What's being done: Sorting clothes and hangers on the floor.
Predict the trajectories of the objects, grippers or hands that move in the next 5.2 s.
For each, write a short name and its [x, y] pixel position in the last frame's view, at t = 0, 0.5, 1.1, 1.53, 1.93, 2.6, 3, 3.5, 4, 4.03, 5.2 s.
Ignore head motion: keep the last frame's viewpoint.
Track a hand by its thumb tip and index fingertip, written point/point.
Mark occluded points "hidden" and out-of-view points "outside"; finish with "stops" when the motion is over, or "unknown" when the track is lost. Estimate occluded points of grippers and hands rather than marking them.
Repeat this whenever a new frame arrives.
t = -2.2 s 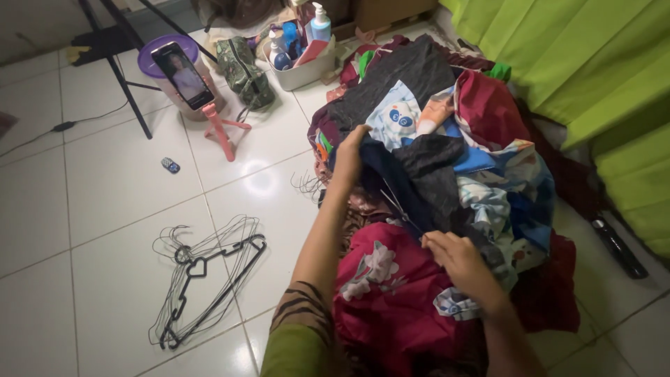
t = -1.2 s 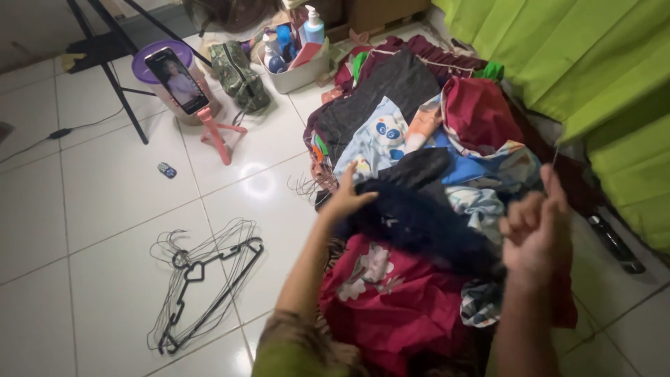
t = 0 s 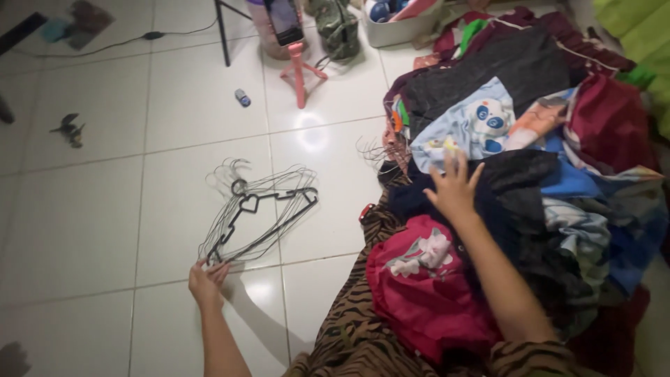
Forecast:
navy shirt with white lettering: [445, 204] [589, 197] [583, 218] stops
dark gray garment: [482, 71] [511, 76] [497, 106] stops
light blue panda garment: [473, 124] [614, 103] [604, 125] stops
plum garment with bow print: hidden [451, 105] [453, 96] [517, 60] [526, 70] [492, 66] stops
bright green shirt: [402, 112] [402, 112] [402, 112] [402, 112] [402, 112] [402, 112] [402, 112] [402, 112] [402, 112] [402, 112] [493, 96]
thin wire hanger: hidden hidden [433, 166] [503, 119] [512, 118] [392, 161] [335, 164] [259, 199] [244, 204] [243, 205] hidden
thin wire hanger: hidden hidden hidden hidden hidden hidden hidden hidden [406, 154] [406, 153] [531, 102]
left hand: [192, 264]/[205, 257] [236, 231]/[232, 221] [422, 198]/[425, 196] [489, 187]/[487, 164] [495, 181]/[485, 177] [373, 190]/[394, 194] [299, 218]/[301, 220] [201, 244]/[212, 237] [193, 249]/[186, 249] [196, 248]/[191, 248] [524, 204]/[516, 195]
right hand: [425, 192]/[427, 167] outside [454, 181]/[453, 166] [487, 140]/[480, 141] [516, 117]/[510, 119] [400, 137]/[398, 138] [314, 176]/[318, 170] [356, 202]/[348, 193] [417, 177]/[423, 162] [421, 176]/[426, 166] [542, 125]/[534, 126]

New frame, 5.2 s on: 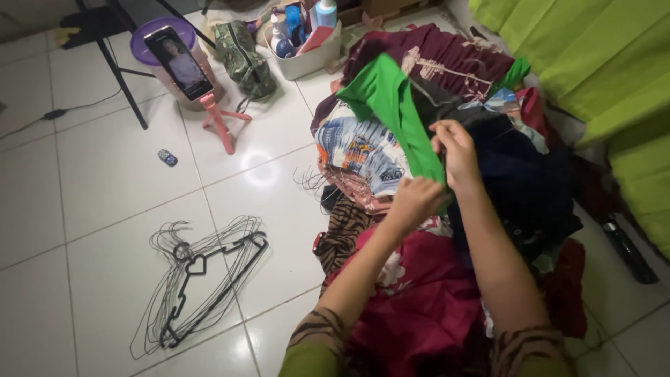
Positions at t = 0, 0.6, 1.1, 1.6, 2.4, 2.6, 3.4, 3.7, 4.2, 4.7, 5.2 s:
dark gray garment: [455, 110] [455, 110] [455, 110] [455, 110] [521, 66] [514, 68] [472, 80] stops
plum garment with bow print: [440, 63] [440, 63] [440, 63] [440, 63] [473, 74] [470, 81] [404, 106] stops
bright green shirt: [396, 110] [369, 156] [369, 156] [369, 156] [470, 137] [469, 142] [418, 179] stops
white, blue and orange patterned shirt: [361, 149] [361, 149] [361, 149] [361, 149] [361, 149] [361, 149] [361, 149] [354, 107] [362, 101] [390, 104] [357, 98]
thin wire hanger: [424, 110] [354, 190] [242, 232] [197, 269] hidden hidden hidden hidden hidden hidden hidden
thin wire hanger: hidden hidden hidden hidden hidden hidden hidden [345, 174] [357, 141] [392, 125] [315, 168]
left hand: [446, 199]/[437, 193] [344, 248]/[347, 217] [189, 301]/[209, 291] [144, 322]/[156, 318] [287, 236]/[286, 231] [331, 230]/[332, 226] [356, 219]/[359, 215] [350, 200]/[349, 195] [346, 197]/[340, 185] [421, 190]/[417, 185] [321, 226]/[318, 213]
right hand: [439, 127]/[433, 129] [356, 167]/[351, 166] [238, 246]/[229, 229] [330, 197]/[319, 188] [539, 130]/[526, 121] [514, 145]/[527, 129] [370, 181]/[368, 179] [363, 194]/[356, 185] [376, 165]/[372, 163] [399, 114]/[395, 113] [313, 164]/[310, 166]

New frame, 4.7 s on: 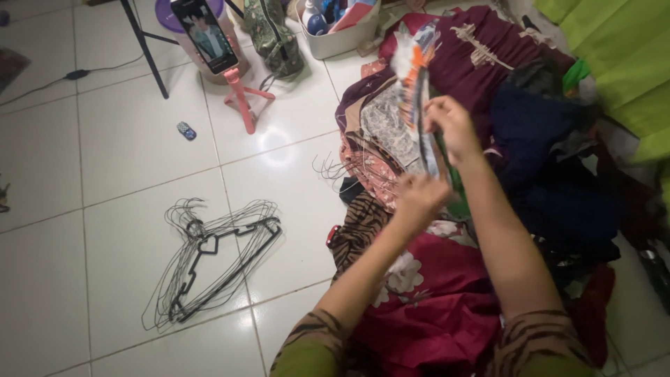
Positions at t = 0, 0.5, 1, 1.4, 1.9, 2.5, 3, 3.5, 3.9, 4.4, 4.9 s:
bright green shirt: [455, 188] [455, 188] [455, 188] [455, 188] [455, 188] [423, 184] [469, 188] [419, 174] stops
white, blue and orange patterned shirt: [419, 94] [383, 85] [383, 85] [383, 85] [383, 85] [383, 94] [445, 114] [387, 77] stops
gray floral garment: [387, 120] [387, 120] [387, 120] [387, 120] [387, 120] [387, 120] [387, 120] [387, 120] [404, 115] [408, 89] [399, 94]
thin wire hanger: [421, 120] [334, 161] [251, 196] [236, 227] [201, 248] hidden hidden hidden hidden hidden hidden
thin wire hanger: hidden hidden hidden hidden hidden hidden hidden hidden [377, 150] [411, 123] [399, 132]
left hand: [445, 194]/[442, 188] [336, 224]/[333, 208] [231, 275]/[225, 263] [165, 290]/[179, 284] [152, 308]/[163, 301] [208, 273]/[206, 267] [373, 201]/[374, 198] [405, 197]/[403, 187] [391, 200]/[390, 183] [403, 164]/[402, 145] [417, 158]/[412, 147]
right hand: [430, 108]/[426, 107] [333, 156]/[329, 158] [245, 201]/[247, 195] [232, 235]/[227, 205] [280, 227]/[271, 222] [381, 168]/[374, 166] [511, 101]/[509, 96] [557, 126]/[566, 106] [394, 186]/[404, 178] [434, 154]/[429, 152] [416, 162]/[415, 157]

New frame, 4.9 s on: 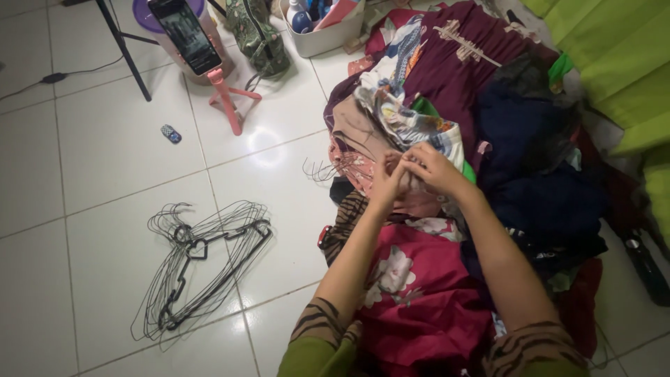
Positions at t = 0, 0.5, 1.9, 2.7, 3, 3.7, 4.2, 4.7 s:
gray floral garment: [382, 110] [384, 86] hidden hidden hidden hidden hidden hidden
dark brown garment: hidden [376, 131] hidden hidden hidden hidden [403, 92] [416, 85]
thin wire hanger: [387, 136] [408, 126] [258, 189] [188, 256] [192, 260] hidden hidden hidden
thin wire hanger: hidden hidden hidden hidden hidden [347, 156] [422, 107] [446, 103]
left hand: [406, 161]/[401, 150] [437, 190]/[430, 168] [259, 276]/[239, 260] [141, 318]/[152, 309] [144, 319]/[152, 314] [279, 228]/[280, 220] [399, 189]/[400, 177] [457, 170]/[435, 145]
right hand: [405, 167]/[404, 161] [430, 128]/[419, 126] [248, 209]/[253, 198] [243, 254]/[233, 244] [288, 217]/[282, 210] [371, 164]/[369, 163] [440, 111]/[430, 106] [456, 112]/[450, 113]

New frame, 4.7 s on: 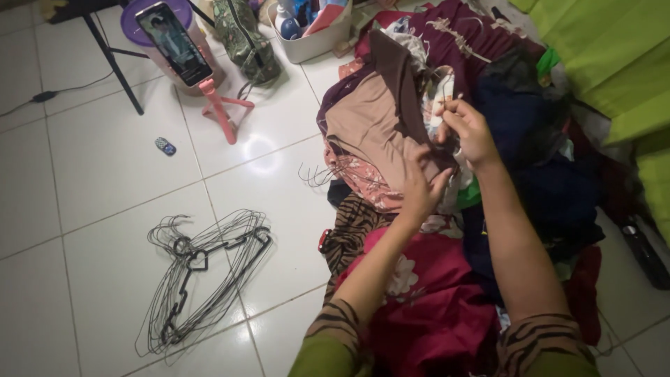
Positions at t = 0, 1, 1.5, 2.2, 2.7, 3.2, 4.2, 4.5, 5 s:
beige garment: [368, 126] [368, 126] [368, 126] [368, 126] [343, 129] [366, 100] hidden hidden [342, 145]
thin wire hanger: [434, 105] [322, 182] [242, 233] hidden hidden hidden hidden hidden hidden
thin wire hanger: hidden hidden hidden [327, 172] [362, 140] [399, 125] [343, 183] [295, 197] [198, 273]
left hand: [449, 171]/[425, 147] [328, 235]/[327, 219] [200, 287]/[219, 277] [135, 348]/[129, 351] [309, 235]/[312, 224] [418, 177]/[409, 154] [334, 215]/[349, 208] [280, 257]/[292, 259] [136, 336]/[154, 328]
right hand: [445, 113]/[439, 115] [318, 174]/[316, 174] [245, 254]/[237, 220] [343, 178]/[346, 171] [378, 144]/[379, 143] [411, 126]/[407, 131] [348, 159]/[347, 164] [278, 206]/[278, 200] [276, 244]/[265, 236]

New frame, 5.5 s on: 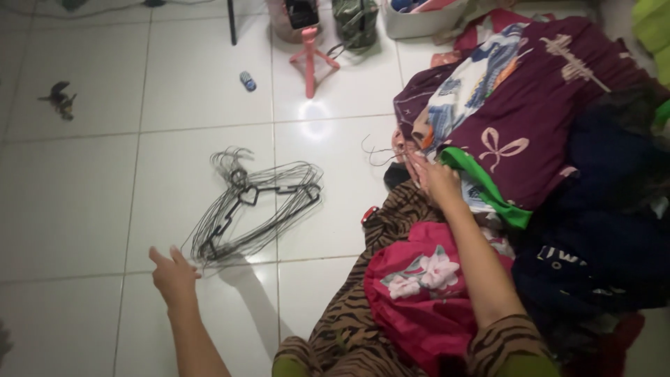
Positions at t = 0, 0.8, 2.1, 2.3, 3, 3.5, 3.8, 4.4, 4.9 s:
plum garment with small cross pattern: [419, 96] [458, 80] [470, 69] [468, 64] [440, 75] stops
salmon pink floral garment: [414, 162] [414, 162] [414, 162] [414, 162] [414, 162] [414, 162] [414, 162] [424, 169] [449, 136]
thin wire hanger: [406, 155] [483, 118] [503, 98] [495, 107] [425, 141] [307, 189] [253, 207] hidden hidden
thin wire hanger: hidden hidden [393, 141] [393, 141] [393, 141] [393, 141] [393, 141] [432, 142] [503, 115]
left hand: [188, 251]/[167, 244] [495, 172]/[493, 153] [470, 178]/[469, 168] [463, 174]/[464, 170] [386, 188]/[415, 199] [226, 221]/[241, 218] [184, 238]/[197, 236] [288, 220]/[287, 207] [502, 185]/[487, 179]
right hand: [423, 172]/[423, 161] [497, 139]/[490, 137] [505, 108]/[501, 106] [500, 110]/[496, 108] [420, 145]/[419, 147] [346, 200]/[337, 183] [372, 190]/[364, 182] [438, 147]/[433, 145] [500, 132]/[496, 129]

